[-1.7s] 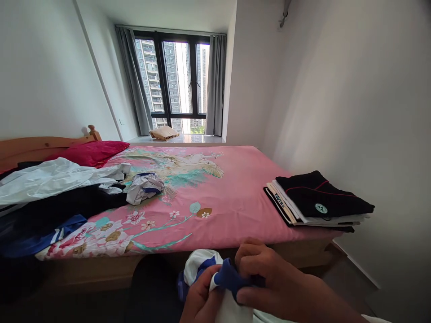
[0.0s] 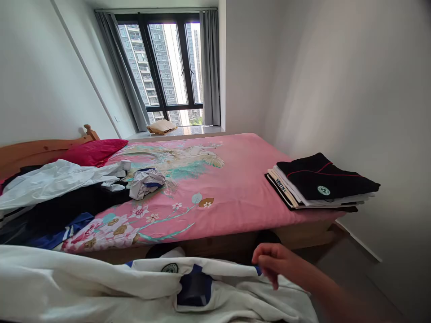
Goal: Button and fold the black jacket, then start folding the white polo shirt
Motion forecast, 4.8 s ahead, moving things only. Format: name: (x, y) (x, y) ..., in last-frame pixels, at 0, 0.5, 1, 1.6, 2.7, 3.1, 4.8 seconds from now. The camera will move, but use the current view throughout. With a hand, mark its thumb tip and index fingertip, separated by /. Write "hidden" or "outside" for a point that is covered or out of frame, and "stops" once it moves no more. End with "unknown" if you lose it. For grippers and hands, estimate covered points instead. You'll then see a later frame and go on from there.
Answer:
white polo shirt with blue collar: (168, 289) (184, 300) (208, 299) (210, 299) (192, 308) (185, 293) (205, 237)

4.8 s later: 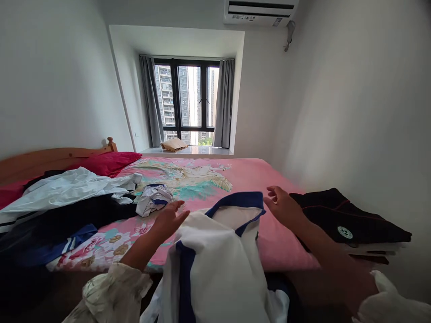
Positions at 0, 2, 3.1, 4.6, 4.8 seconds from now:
white polo shirt with blue collar: (219, 269) (212, 250) (215, 251) (212, 253) (215, 251)
right hand: (265, 195)/(266, 190) (221, 218)/(220, 216) unknown

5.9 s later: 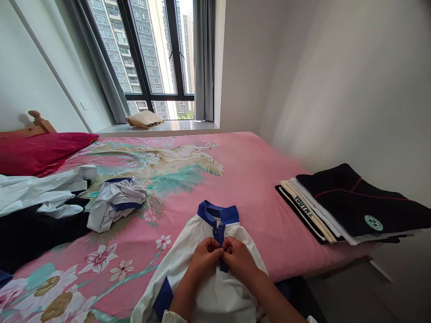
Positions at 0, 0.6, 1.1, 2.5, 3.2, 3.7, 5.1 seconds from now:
left hand: (223, 251)/(218, 249) (223, 247)/(215, 247) (224, 249)/(221, 251) (218, 232)/(220, 233) (219, 234)/(219, 235) stops

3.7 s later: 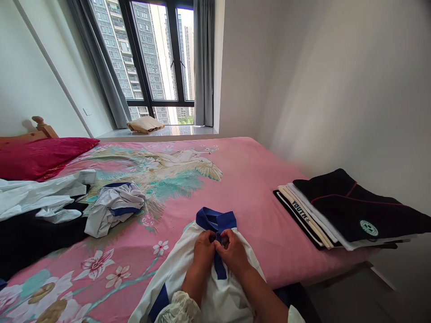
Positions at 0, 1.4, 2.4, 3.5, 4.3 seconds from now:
left hand: (214, 243)/(217, 240) (216, 242)/(219, 242) (217, 239)/(212, 236) (216, 239)/(207, 236) (210, 232)/(208, 236)

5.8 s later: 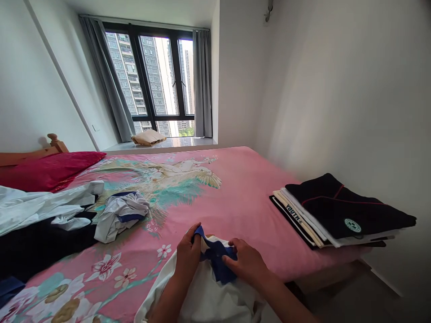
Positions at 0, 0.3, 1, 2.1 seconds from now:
left hand: (198, 233)/(200, 223) (201, 242)/(200, 245) (197, 251)/(197, 252) (164, 262)/(163, 256)
right hand: (228, 256)/(229, 247) (240, 238)/(235, 242) (237, 247)/(233, 237) (249, 246)/(249, 250)

